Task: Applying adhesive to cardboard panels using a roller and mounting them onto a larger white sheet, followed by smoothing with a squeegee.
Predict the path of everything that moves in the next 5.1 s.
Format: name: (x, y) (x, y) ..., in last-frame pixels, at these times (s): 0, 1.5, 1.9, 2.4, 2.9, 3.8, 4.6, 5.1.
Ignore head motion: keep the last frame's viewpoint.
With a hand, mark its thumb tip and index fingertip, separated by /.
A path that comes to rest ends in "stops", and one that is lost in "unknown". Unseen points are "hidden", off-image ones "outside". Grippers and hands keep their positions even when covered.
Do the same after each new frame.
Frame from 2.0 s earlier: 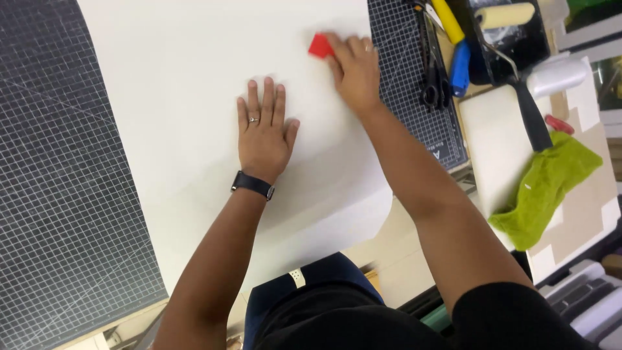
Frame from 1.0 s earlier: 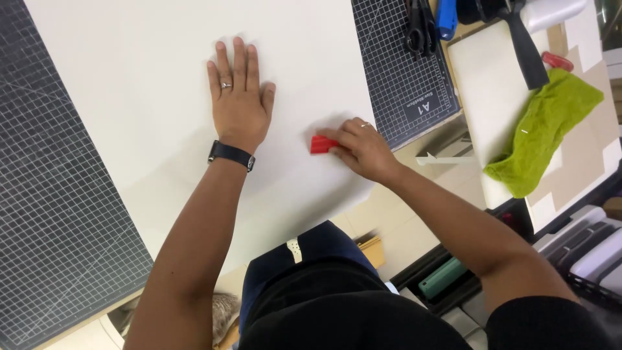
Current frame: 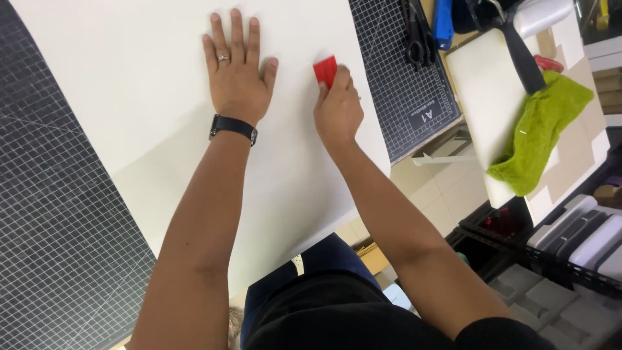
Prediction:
red squeegee: (326, 72) hidden (301, 67) (270, 9) (171, 32) (143, 46) (219, 224) (323, 112)
large white sheet with glued cardboard panel: (209, 87) (214, 86) (225, 87) (236, 104) (234, 113) (230, 118) (236, 154) (235, 135)
left hand: (274, 57)/(254, 18) (252, 50)/(223, 8) (240, 59)/(197, 18) (232, 111)/(187, 78) (225, 111)/(176, 81) (203, 142)/(171, 113) (165, 190)/(137, 161) (269, 212)/(251, 170)

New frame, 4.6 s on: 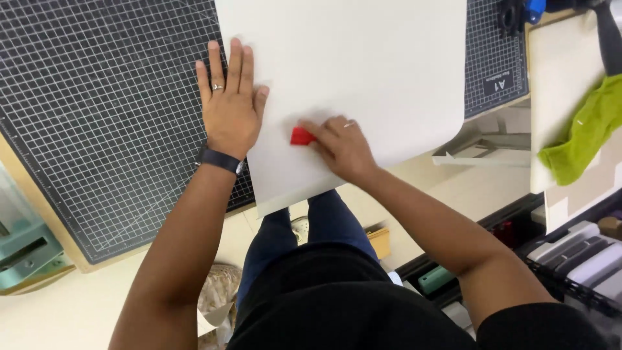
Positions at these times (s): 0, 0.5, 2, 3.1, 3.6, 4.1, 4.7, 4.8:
red squeegee: (302, 136) (418, 51) (313, 126) (422, 33) (420, 89) (392, 17) outside (347, 21)
large white sheet with glued cardboard panel: (345, 63) (349, 44) (353, 62) (353, 38) (350, 24) (355, 15) (350, 16) (361, 10)
left hand: (267, 86)/(252, 49) (355, 131)/(352, 84) (296, 94)/(289, 60) (381, 78)/(375, 41) (380, 78)/(369, 41) (381, 77)/(371, 40) (365, 114)/(360, 79) (357, 132)/(349, 97)
right hand: (319, 137)/(310, 121) (418, 60)/(435, 37) (328, 125)/(316, 114) (429, 48)/(428, 26) (429, 86)/(421, 71) unknown

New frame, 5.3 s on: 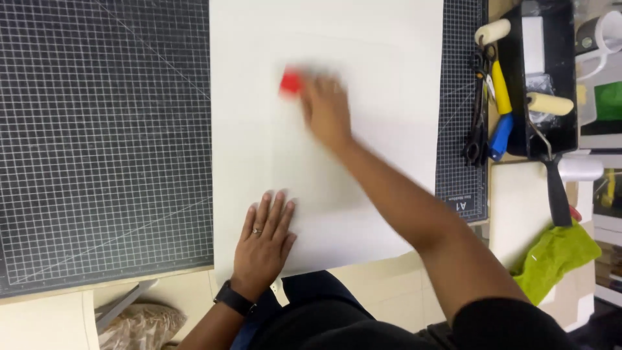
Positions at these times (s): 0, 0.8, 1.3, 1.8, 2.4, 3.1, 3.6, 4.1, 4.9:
red squeegee: (292, 83) (289, 53) (277, 33) (279, 120) (308, 188) (291, 171) (278, 158) (271, 185) (274, 187)
large white sheet with glued cardboard panel: (326, 126) (313, 123) (308, 128) (311, 136) (316, 144) (319, 127) (326, 122) (327, 135) (328, 137)
left hand: (297, 234)/(294, 203) (260, 159)/(260, 129) (244, 133)/(240, 101) (245, 130)/(242, 99) (247, 133)/(247, 103) (248, 133)/(248, 106) (246, 130)/(249, 105) stops
right hand: (309, 99)/(304, 76) (286, 64)/(300, 63) (276, 45)/(286, 49) (272, 129)/(285, 137) (307, 196)/(325, 194) unknown

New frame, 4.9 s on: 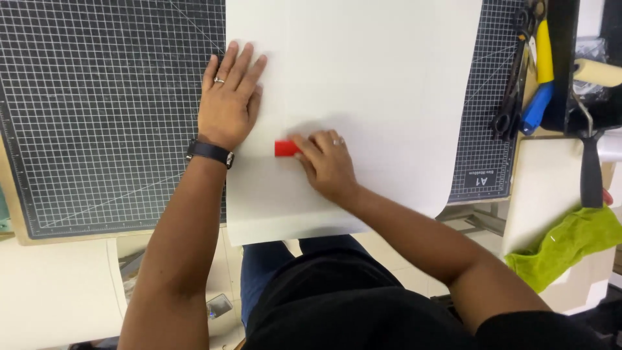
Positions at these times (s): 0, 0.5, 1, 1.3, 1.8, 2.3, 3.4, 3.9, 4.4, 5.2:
red squeegee: (287, 148) (356, 71) (416, 3) (366, 29) (381, 82) (404, 134) (434, 160) (417, 95) outside (510, 77)
large white sheet with glued cardboard panel: (345, 97) (345, 94) (339, 90) (342, 83) (335, 88) (338, 95) (327, 83) (336, 76) (349, 82) (337, 130)
left hand: (257, 85)/(263, 57) (257, 87)/(267, 63) (261, 89)/(270, 66) (260, 88)/(269, 64) (261, 95)/(271, 73) (265, 96)/(277, 75) (272, 94)/(287, 75) (379, 123)/(379, 86) (312, 168)/(298, 133) (236, 286)/(240, 278)

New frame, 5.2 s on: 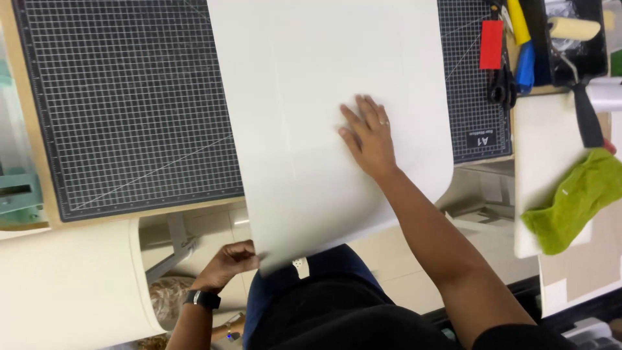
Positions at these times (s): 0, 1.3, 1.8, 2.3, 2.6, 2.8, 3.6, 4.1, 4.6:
large white sheet with glued cardboard panel: (340, 97) (423, 202) (330, 104) (321, 69) (323, 73) (324, 67) (316, 67) stops
left hand: (257, 257)/(261, 251) (431, 247)/(470, 200) (330, 176)/(333, 137) (284, 234)/(294, 225) (310, 215)/(323, 199) (305, 109)/(305, 79) (326, 72)/(317, 33) stops
right hand: (343, 130)/(343, 110) (421, 216)/(392, 194) (478, 145)/(421, 159) (421, 198)/(420, 193) (449, 192)/(443, 186) (441, 49)/(433, 41) outside outside outside

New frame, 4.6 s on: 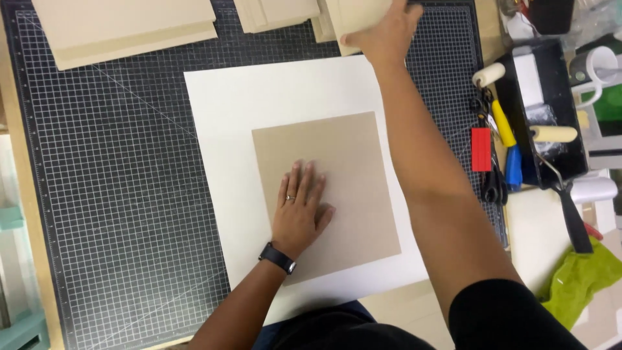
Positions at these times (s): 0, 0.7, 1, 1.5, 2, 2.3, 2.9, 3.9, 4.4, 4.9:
narrow cardboard strip: (360, 17) (335, 196) (374, 198) (358, 195) (359, 191) (357, 189) (368, 174) stops
narrow cardboard strip: hidden (297, 179) (307, 202) (307, 201) (307, 198) (305, 197) (309, 182) stops
glue roller with black handle: (565, 191) (565, 191) (565, 191) (565, 191) (565, 191) (565, 191) (565, 191) (557, 127) (598, 176) (607, 145)
left hand: (333, 206)/(324, 174) (309, 236)/(296, 211) (294, 245)/(284, 219) (294, 243)/(286, 217) (305, 269)/(293, 228) (312, 287)/(304, 243) (344, 266)/(347, 234) (525, 208)/(546, 197) (524, 211)/(532, 204) (523, 209)/(525, 206)
right hand: (341, 47)/outside (368, 231)/(373, 223) (405, 230)/(405, 224) (392, 231)/(392, 225) (397, 228)/(402, 213) (386, 243)/(394, 215) (530, 202)/(569, 191) (567, 157)/(571, 136) outside/(621, 181) outside/(618, 156)

